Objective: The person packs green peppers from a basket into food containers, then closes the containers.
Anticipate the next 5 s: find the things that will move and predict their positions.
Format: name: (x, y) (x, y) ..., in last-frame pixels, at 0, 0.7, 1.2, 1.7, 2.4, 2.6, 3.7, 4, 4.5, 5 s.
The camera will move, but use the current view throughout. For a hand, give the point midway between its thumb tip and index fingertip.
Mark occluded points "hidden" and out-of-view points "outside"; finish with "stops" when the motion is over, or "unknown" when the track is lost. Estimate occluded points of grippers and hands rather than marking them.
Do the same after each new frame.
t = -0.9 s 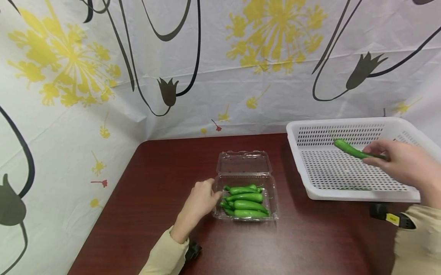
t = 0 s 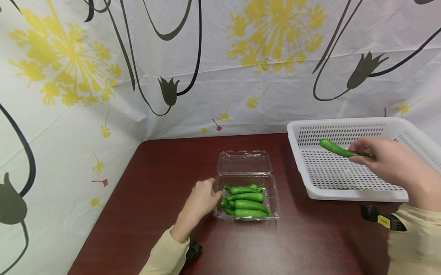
green pepper: (342, 152) (326, 154) (317, 156) (305, 158) (289, 162) (284, 163) (265, 172) (261, 174) (256, 179) (253, 182)
right hand: (353, 158) (337, 159) (328, 160) (316, 162) (301, 166) (296, 167) (279, 174) (275, 176) (270, 181) (266, 184)

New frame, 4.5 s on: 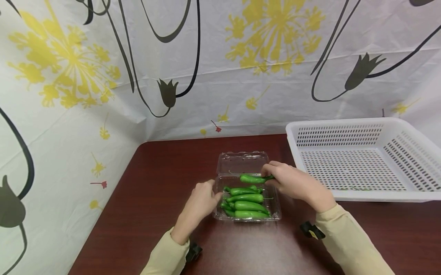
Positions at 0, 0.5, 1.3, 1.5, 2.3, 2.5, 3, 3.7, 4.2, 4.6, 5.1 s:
green pepper: (255, 180) (252, 183) (248, 186) stops
right hand: (269, 181) (266, 185) (262, 188) (261, 189) (258, 186) (258, 186) (259, 186) (258, 186) (258, 183) (263, 173) (272, 167)

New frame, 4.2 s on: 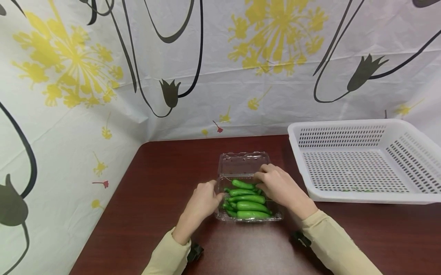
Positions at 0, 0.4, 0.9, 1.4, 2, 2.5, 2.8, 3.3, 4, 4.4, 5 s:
right hand: (260, 183) (265, 174) (273, 168) (279, 165) (287, 161) (294, 159) (297, 159) (303, 160) (311, 163) (314, 170) (319, 179)

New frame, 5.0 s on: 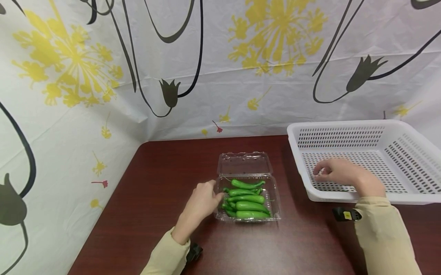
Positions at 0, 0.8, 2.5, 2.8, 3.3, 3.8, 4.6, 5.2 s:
slender green pepper: hidden hidden hidden (322, 183) (326, 174) (327, 165) (321, 159) (312, 159)
right hand: (318, 179) (325, 189) unknown

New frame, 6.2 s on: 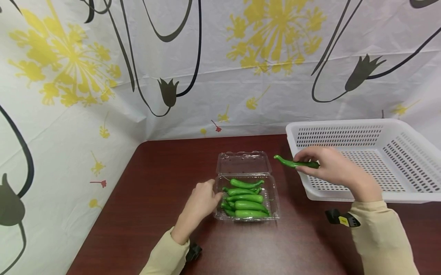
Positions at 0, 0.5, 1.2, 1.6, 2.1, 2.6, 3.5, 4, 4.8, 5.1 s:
slender green pepper: (295, 164) (285, 168) (273, 174) (266, 178) (259, 183) (253, 189) (250, 193) stops
right hand: (300, 168) (291, 171) (279, 176) (271, 180) (265, 184) (260, 190) (257, 194) stops

